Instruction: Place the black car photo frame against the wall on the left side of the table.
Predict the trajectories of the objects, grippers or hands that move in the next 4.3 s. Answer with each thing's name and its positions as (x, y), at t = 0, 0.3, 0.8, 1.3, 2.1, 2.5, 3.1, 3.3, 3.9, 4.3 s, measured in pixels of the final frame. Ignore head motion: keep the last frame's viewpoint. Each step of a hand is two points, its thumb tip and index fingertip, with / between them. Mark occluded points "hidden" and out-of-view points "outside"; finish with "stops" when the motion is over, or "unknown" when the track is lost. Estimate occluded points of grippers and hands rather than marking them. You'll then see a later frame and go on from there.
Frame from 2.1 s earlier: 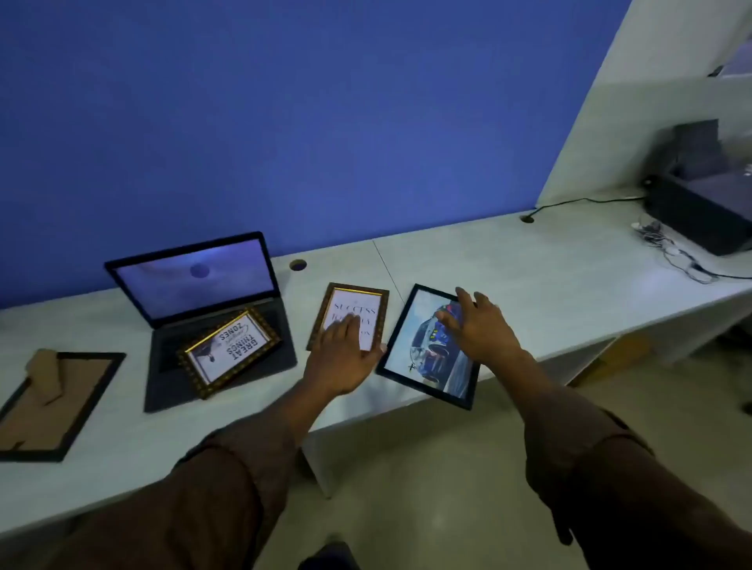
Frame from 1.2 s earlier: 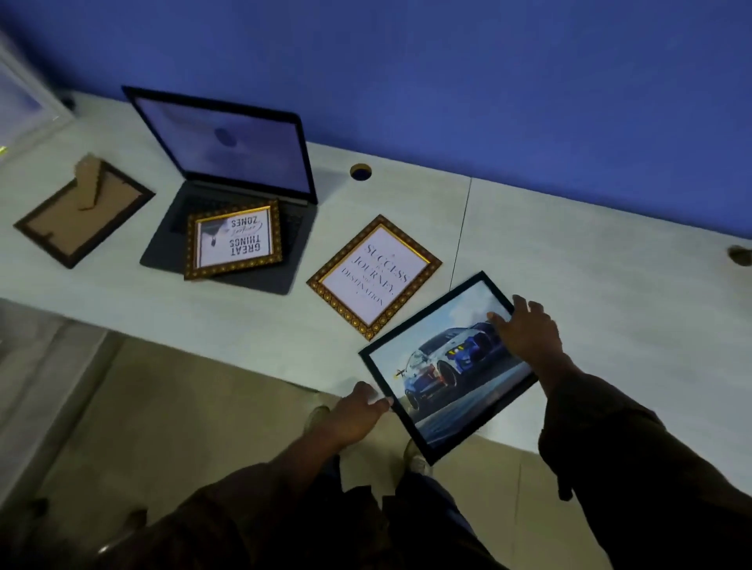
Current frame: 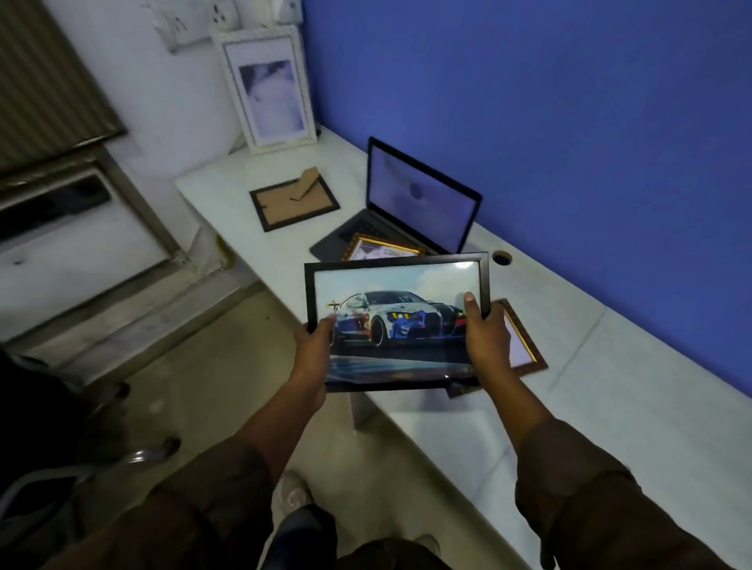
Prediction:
black car photo frame: (397, 322) (319, 255) (233, 139) (263, 39) (356, 85) (364, 110) (377, 122) (376, 119) (367, 107) (365, 115)
left hand: (335, 313)/(324, 323) (245, 244)/(242, 249) (150, 126)/(150, 131) (196, 24)/(181, 13) (320, 78)/(321, 76) (332, 94)/(337, 104) (341, 101)/(347, 112) (346, 104)/(350, 113) (336, 102)/(332, 104) (289, 105)/(285, 103)
right hand: (468, 293)/(480, 302) (378, 233)/(397, 238) (294, 127)/(315, 141) (315, 40)/(347, 55) (383, 89)/(401, 102) (387, 118)/(394, 123) (394, 128)/(410, 146) (391, 120)/(406, 137) (381, 109)/(408, 110) (328, 104)/(356, 98)

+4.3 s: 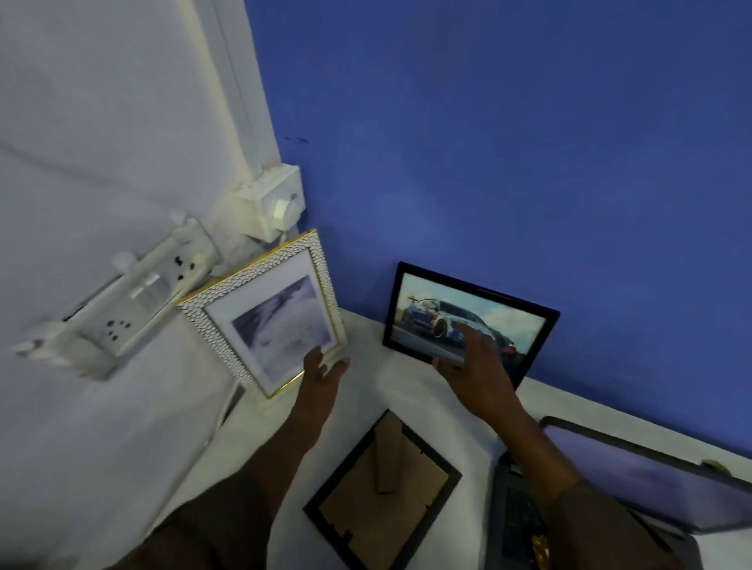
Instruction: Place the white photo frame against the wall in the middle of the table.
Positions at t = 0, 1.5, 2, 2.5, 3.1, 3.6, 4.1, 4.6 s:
white patterned 'Small Steps' photo frame: (273, 315) (327, 326) (426, 450) (610, 520) outside outside outside outside
left hand: (345, 360)/(322, 345) (254, 339)/(253, 356) (488, 371)/(415, 351) outside/(706, 431) (675, 531)/(615, 450) outside outside outside
right hand: (432, 359)/(458, 325) (369, 349)/(371, 326) (661, 490)/(649, 442) outside unknown

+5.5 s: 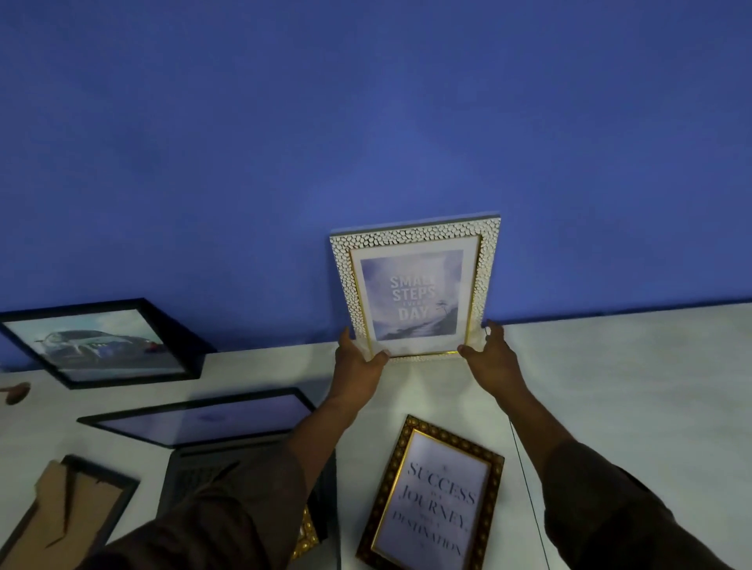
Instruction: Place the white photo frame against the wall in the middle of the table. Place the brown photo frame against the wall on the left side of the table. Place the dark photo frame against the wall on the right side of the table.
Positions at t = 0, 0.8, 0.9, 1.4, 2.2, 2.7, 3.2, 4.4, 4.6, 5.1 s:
brown 'Success' photo frame: (435, 499) (430, 516) (438, 519) (395, 537) outside outside outside outside stops
dark 'Stay Focused' photo frame: (65, 517) (65, 517) (65, 517) (65, 517) (65, 517) (65, 517) (65, 517) (65, 517) (65, 517) (72, 541)
left hand: (386, 352)/(350, 326) (407, 498)/(382, 492) (407, 501)/(391, 500) (328, 561)/(327, 561) outside outside outside outside outside outside
right hand: (458, 346)/(484, 324) (454, 519)/(487, 512) (465, 518)/(489, 523) (424, 511)/(436, 538) outside outside outside outside/(0, 464) (27, 528)/(49, 518) (63, 547)/(96, 537)

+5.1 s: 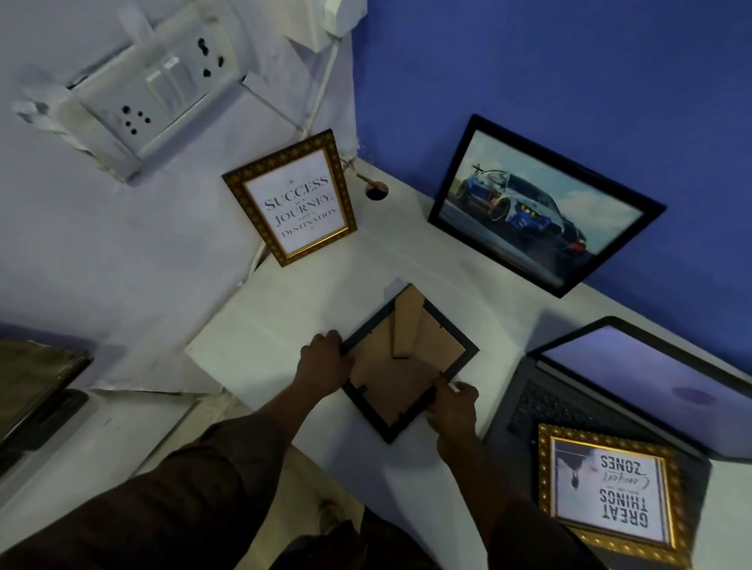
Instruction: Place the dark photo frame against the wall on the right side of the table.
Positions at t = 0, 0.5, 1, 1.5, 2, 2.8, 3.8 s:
dark 'Stay Focused' photo frame: (403, 363) (395, 365) (388, 404) (498, 566) outside outside outside
left hand: (350, 356)/(338, 349) (335, 379)/(334, 379) (339, 402)/(339, 423) outside outside outside outside
right hand: (431, 378)/(446, 384) (434, 403)/(429, 400) (459, 410)/(442, 395) outside outside outside outside

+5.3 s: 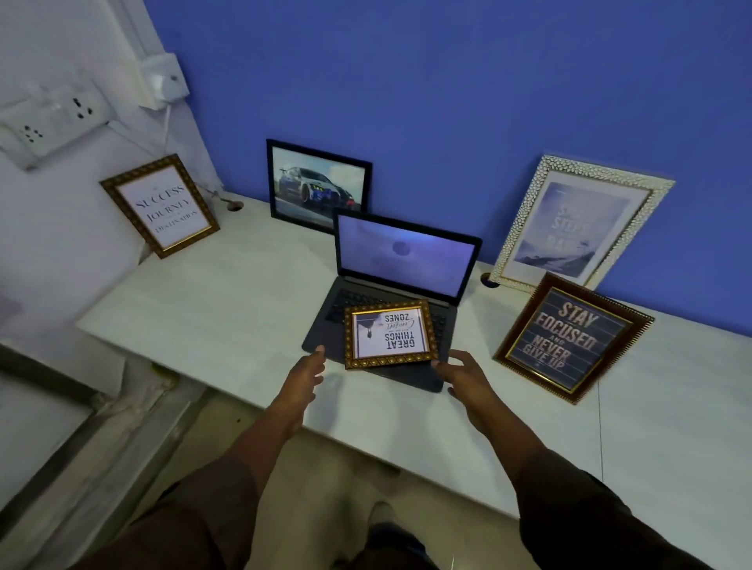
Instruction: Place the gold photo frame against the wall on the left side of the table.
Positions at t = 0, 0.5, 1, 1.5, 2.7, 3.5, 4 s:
gold 'Great Things' photo frame: (389, 334) (389, 330) (362, 310) (292, 289) (231, 250) (243, 244) (246, 250)
left hand: (322, 349)/(322, 356) (353, 333)/(353, 343) (325, 292)/(309, 290) (266, 261)/(265, 269) (172, 224)/(216, 241) (197, 209)/(227, 229) (181, 233)/(207, 247)
right hand: (432, 361)/(443, 354) (426, 338)/(428, 335) (391, 288)/(387, 290) (264, 237)/(269, 248) (258, 213)/(251, 230) (251, 239)/(270, 234) (266, 247)/(291, 243)

